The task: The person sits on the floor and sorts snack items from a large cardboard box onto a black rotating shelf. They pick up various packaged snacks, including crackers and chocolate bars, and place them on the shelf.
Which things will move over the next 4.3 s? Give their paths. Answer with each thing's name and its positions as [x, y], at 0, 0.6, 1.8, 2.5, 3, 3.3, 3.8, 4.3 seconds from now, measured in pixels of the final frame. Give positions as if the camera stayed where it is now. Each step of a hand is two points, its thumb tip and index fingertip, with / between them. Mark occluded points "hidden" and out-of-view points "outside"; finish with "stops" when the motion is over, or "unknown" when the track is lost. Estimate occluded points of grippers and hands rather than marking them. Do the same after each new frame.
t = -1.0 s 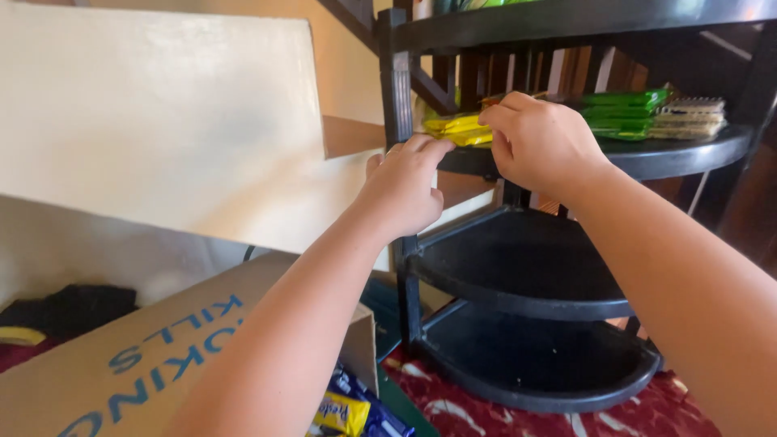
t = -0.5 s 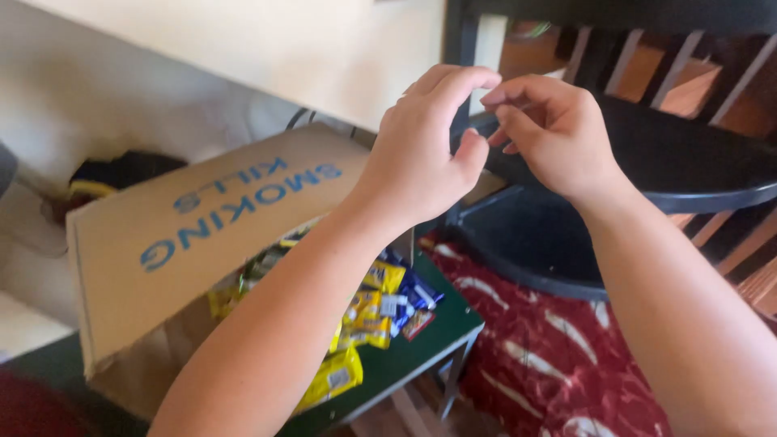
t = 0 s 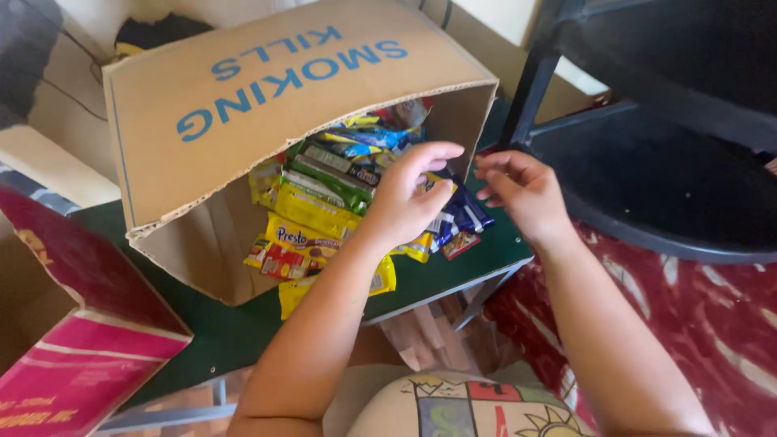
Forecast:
yellow Presto chocolate snack pack: [430, 185] [418, 173] [491, 247] [490, 250] [538, 225] [524, 220] [486, 223] [496, 214]
left hand: [451, 186]/[459, 150] [445, 227]/[448, 198] [492, 239]/[496, 232] [488, 231]/[492, 228] [491, 264]/[486, 247] [464, 222]/[464, 217] [451, 196]/[453, 189] [444, 204]/[446, 202]
right hand: [489, 174]/[482, 164] [455, 196]/[457, 195] [516, 235]/[513, 224] [510, 237]/[510, 229] [589, 208]/[586, 208] [581, 218]/[580, 215] [530, 234]/[515, 231] [553, 222]/[539, 214]

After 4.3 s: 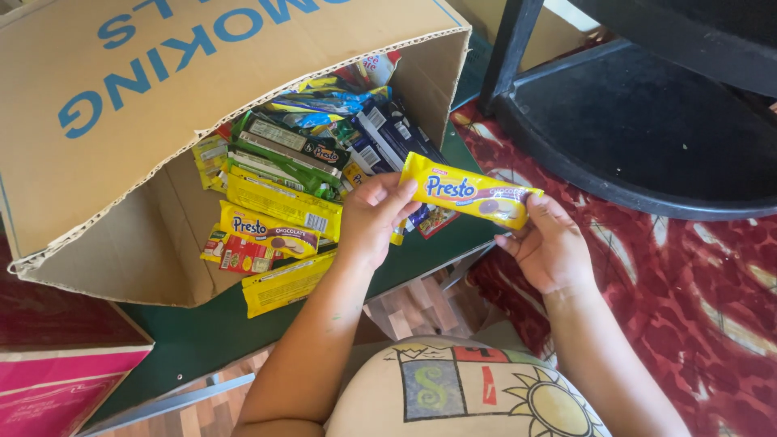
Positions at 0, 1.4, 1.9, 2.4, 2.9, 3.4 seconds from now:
yellow Presto chocolate snack pack: [470, 193] [465, 205] [474, 193] [489, 209] [541, 193] [713, 27]
left hand: [410, 184]/[414, 180] [401, 180]/[409, 177] [406, 188]/[404, 174] [412, 198]/[414, 193] [445, 182]/[447, 171] [568, 20]/outside
right hand: [538, 197]/[521, 189] [532, 203]/[514, 197] [538, 210]/[537, 204] [561, 219]/[560, 222] [630, 202]/[627, 200] outside

